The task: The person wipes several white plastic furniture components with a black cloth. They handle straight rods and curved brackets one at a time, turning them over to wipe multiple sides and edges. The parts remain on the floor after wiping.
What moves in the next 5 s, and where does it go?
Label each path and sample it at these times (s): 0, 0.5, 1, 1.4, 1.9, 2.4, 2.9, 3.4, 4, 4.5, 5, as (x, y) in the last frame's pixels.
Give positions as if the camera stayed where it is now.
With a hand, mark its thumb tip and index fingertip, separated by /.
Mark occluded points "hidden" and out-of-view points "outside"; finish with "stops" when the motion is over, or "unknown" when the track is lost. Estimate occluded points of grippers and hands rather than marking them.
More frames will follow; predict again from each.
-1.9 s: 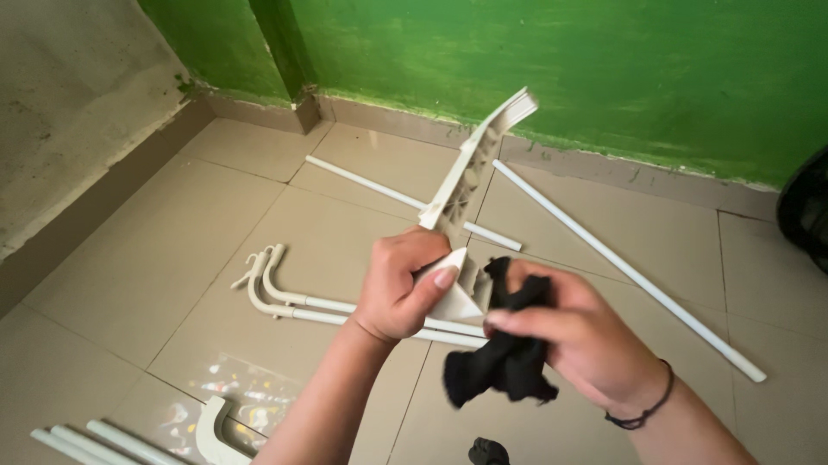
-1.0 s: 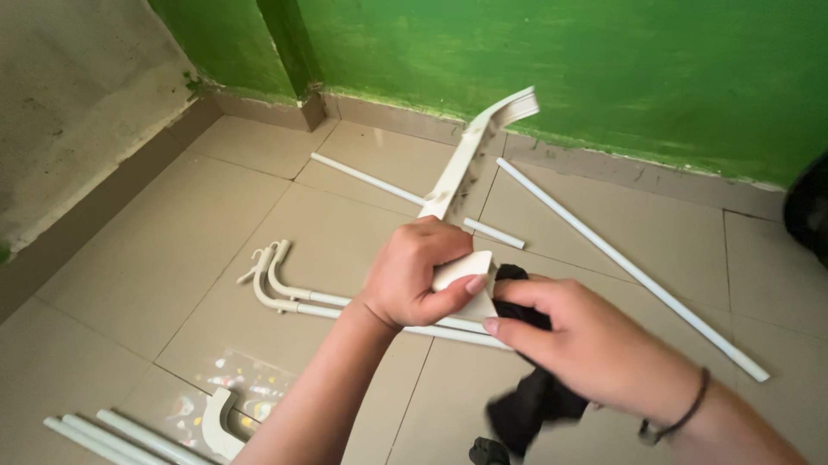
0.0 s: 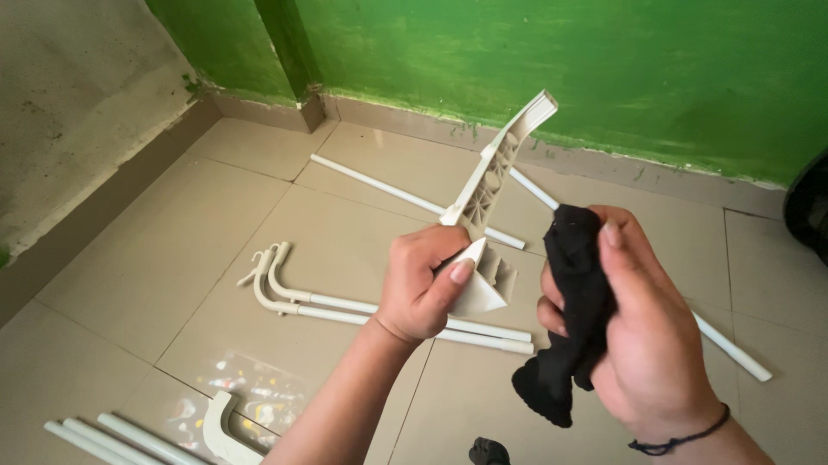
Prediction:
long white plastic bracket with curved ends: (483, 196) (467, 208) (487, 219) (499, 205) (474, 203) (467, 213) (445, 207) (418, 203) (419, 212) (451, 195) (440, 196)
black cloth: (572, 310) (526, 302) (567, 391) (525, 340) (515, 323) (532, 399) (487, 332) (471, 208) (466, 262) (472, 238) (467, 194)
left hand: (474, 264)/(452, 268) (488, 272)/(464, 274) (484, 290)/(461, 289) (463, 254)/(450, 268) (476, 248)/(456, 264) (470, 284)/(452, 277) (425, 228)/(415, 251) (421, 162)/(427, 173) (406, 167)/(406, 197) (433, 134)/(461, 164) (352, 140)/(393, 121)
right hand: (609, 233)/(569, 229) (493, 313)/(494, 287) (515, 297)/(502, 312) (557, 277)/(530, 256) (492, 304)/(505, 274) (472, 336)/(480, 347) (450, 263)/(469, 264) (443, 161)/(429, 154) (426, 184)/(431, 194) (506, 130)/(491, 131) (457, 203)/(459, 163)

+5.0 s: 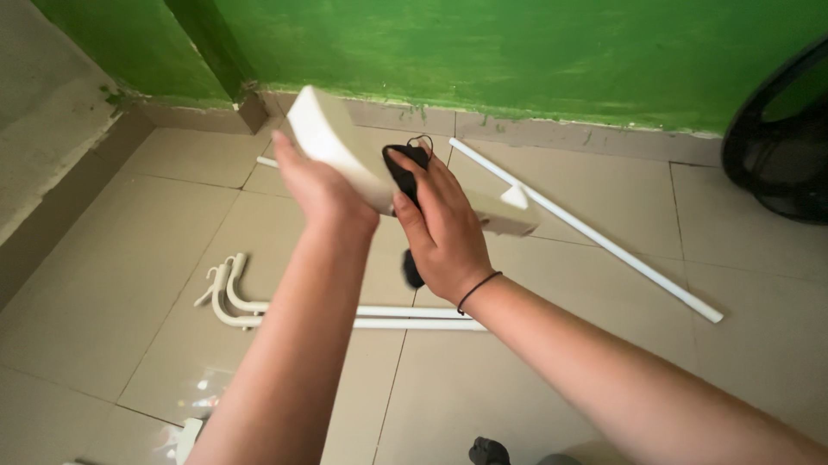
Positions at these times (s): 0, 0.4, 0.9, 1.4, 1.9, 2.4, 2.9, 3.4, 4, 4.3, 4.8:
long white plastic bracket with curved ends: (388, 185) (427, 246) (400, 192) (397, 187) (418, 211) (379, 206) (371, 186) (391, 216) (415, 240) (447, 233) (438, 247)
black cloth: (406, 181) (421, 149) (428, 263) (412, 239) (445, 230) (433, 222) (400, 164) (380, 189) (425, 239) (485, 254) (455, 250)
left hand: (283, 136)/(327, 110) (383, 135)/(402, 129) (354, 140)/(383, 131) (340, 112)/(375, 107) (390, 143)/(432, 168) (375, 154)/(395, 184) (305, 128)/(346, 107) (316, 175)/(371, 158) (336, 166)/(359, 144) (304, 161)/(338, 143) (308, 167)/(330, 164)
right hand: (396, 192)/(395, 149) (402, 137)/(385, 102) (400, 101)/(391, 125) (430, 151)/(393, 159) (419, 105)/(419, 118) (405, 158)/(400, 157) (393, 196)/(390, 157) (379, 224)/(357, 181) (405, 260)/(422, 194) (473, 255)/(496, 207) (442, 272)/(450, 211)

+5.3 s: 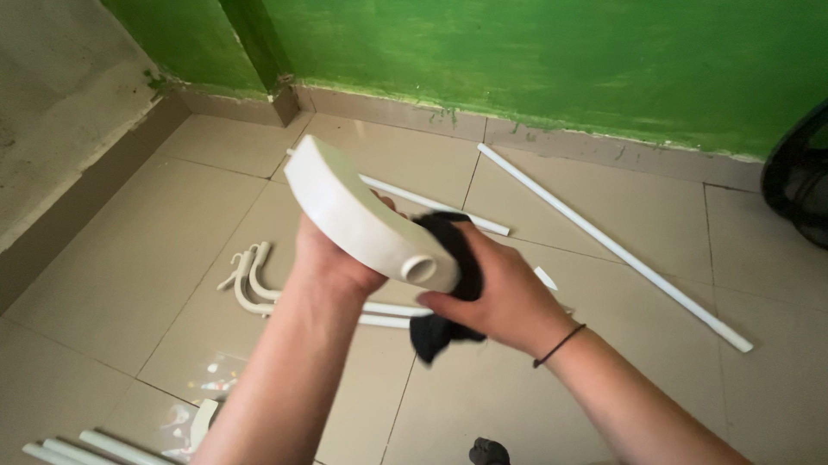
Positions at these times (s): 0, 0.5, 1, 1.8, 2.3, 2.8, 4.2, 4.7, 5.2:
long white plastic bracket with curved ends: (440, 265) (421, 243) (422, 231) (331, 227) (355, 218) (348, 213) (345, 220) (361, 226) (389, 239)
black cloth: (455, 278) (522, 301) (485, 250) (526, 268) (553, 297) (576, 247) (555, 278) (544, 285) (503, 309)
left hand: (331, 169)/(358, 170) (226, 194)/(289, 153) (405, 200)/(406, 189) (202, 176)/(235, 168) (261, 170)/(315, 164) (380, 216)/(348, 189) (382, 238)/(348, 212) (399, 252)/(370, 239) (435, 254)/(412, 243)
right hand: (426, 300)/(432, 228) (506, 293)/(522, 247) (481, 267)/(478, 209) (533, 223)/(540, 194) (637, 206)/(583, 207) (602, 201)/(598, 179) (548, 230)/(567, 213) (555, 230)/(566, 223) (476, 298)/(503, 256)

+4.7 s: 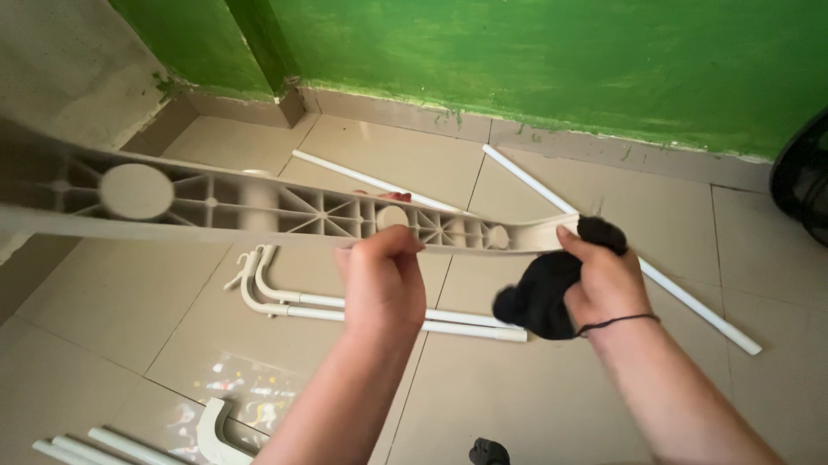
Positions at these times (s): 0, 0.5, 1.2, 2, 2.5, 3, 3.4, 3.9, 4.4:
long white plastic bracket with curved ends: (369, 220) (397, 233) (362, 208) (382, 219) (377, 221) (360, 216) (365, 195) (378, 177) (406, 176)
black cloth: (550, 284) (508, 308) (581, 312) (610, 281) (575, 307) (547, 308) (522, 230) (453, 273) (456, 298)
left hand: (406, 247)/(378, 233) (442, 249)/(419, 238) (412, 228)/(387, 209) (437, 245)/(404, 212) (418, 250)/(388, 224) (392, 247)/(359, 188) (406, 217)/(375, 178) (412, 209)/(400, 175) (444, 185)/(437, 193)
right hand: (562, 229)/(574, 222) (481, 296)/(509, 255) (571, 278)/(587, 251) (582, 257)/(641, 233) (550, 288)/(571, 277) (548, 234)/(549, 245) (521, 173)/(548, 170) (446, 214)/(448, 224) (453, 216)/(438, 224)

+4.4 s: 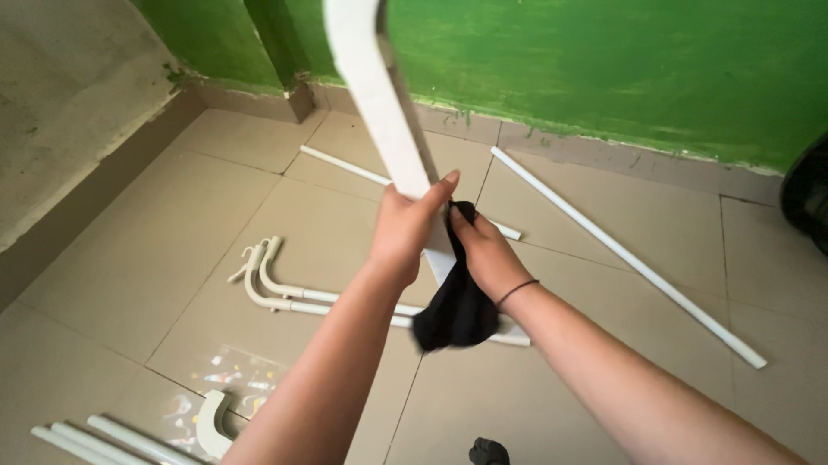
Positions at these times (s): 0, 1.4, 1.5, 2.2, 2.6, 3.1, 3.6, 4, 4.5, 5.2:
long white plastic bracket with curved ends: (411, 174) (436, 251) (432, 259) (428, 261) (426, 228) (433, 236) (443, 187) (433, 198) (449, 215) (450, 235)
black cloth: (458, 297) (448, 218) (441, 226) (440, 222) (481, 209) (483, 237) (541, 185) (552, 192) (517, 224) (491, 208)
left hand: (449, 184)/(442, 192) (428, 211)/(436, 228) (425, 220)/(432, 229) (431, 225)/(438, 232) (447, 198)/(459, 192) (462, 239)/(463, 210) (459, 202)/(458, 152) (446, 217)/(447, 162) (463, 235)/(462, 181) (463, 242)/(471, 212)
right hand: (457, 215)/(441, 223) (453, 234)/(442, 197) (454, 251)/(435, 216) (447, 238)/(439, 207) (477, 187)/(478, 160) (491, 216)/(485, 187) (553, 171)/(563, 137) (556, 167)/(565, 126) (541, 176)/(557, 141) (485, 215)/(486, 190)

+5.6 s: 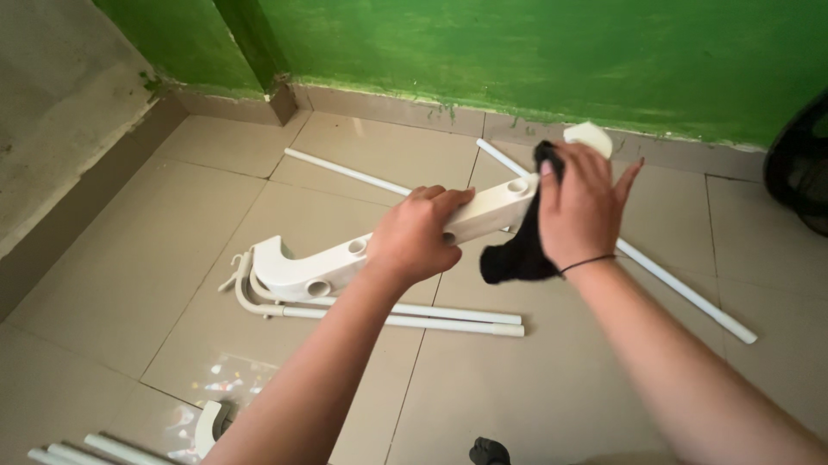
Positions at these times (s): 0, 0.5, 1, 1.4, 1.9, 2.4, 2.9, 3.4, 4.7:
long white plastic bracket with curved ends: (440, 229) (486, 218) (468, 181) (463, 181) (435, 201) (436, 199) (448, 213) (468, 222) (448, 228)
black cloth: (529, 232) (514, 231) (437, 274) (494, 278) (513, 301) (451, 251) (472, 235) (513, 251) (477, 229)
left hand: (447, 244)/(470, 193) (512, 236)/(510, 186) (469, 124)/(467, 151) (455, 146)/(465, 160) (431, 164)/(433, 185) (410, 173)/(439, 179) (424, 185)/(456, 186) (429, 176)/(467, 183) (415, 170)/(443, 166)
right hand: (549, 163)/(556, 150) (525, 191)/(497, 187) (467, 272)/(439, 275) (450, 278)/(493, 275) (579, 246)/(558, 253) (455, 275)/(446, 242) (470, 268)/(476, 228) (526, 221)/(509, 217) (484, 250)/(469, 237)

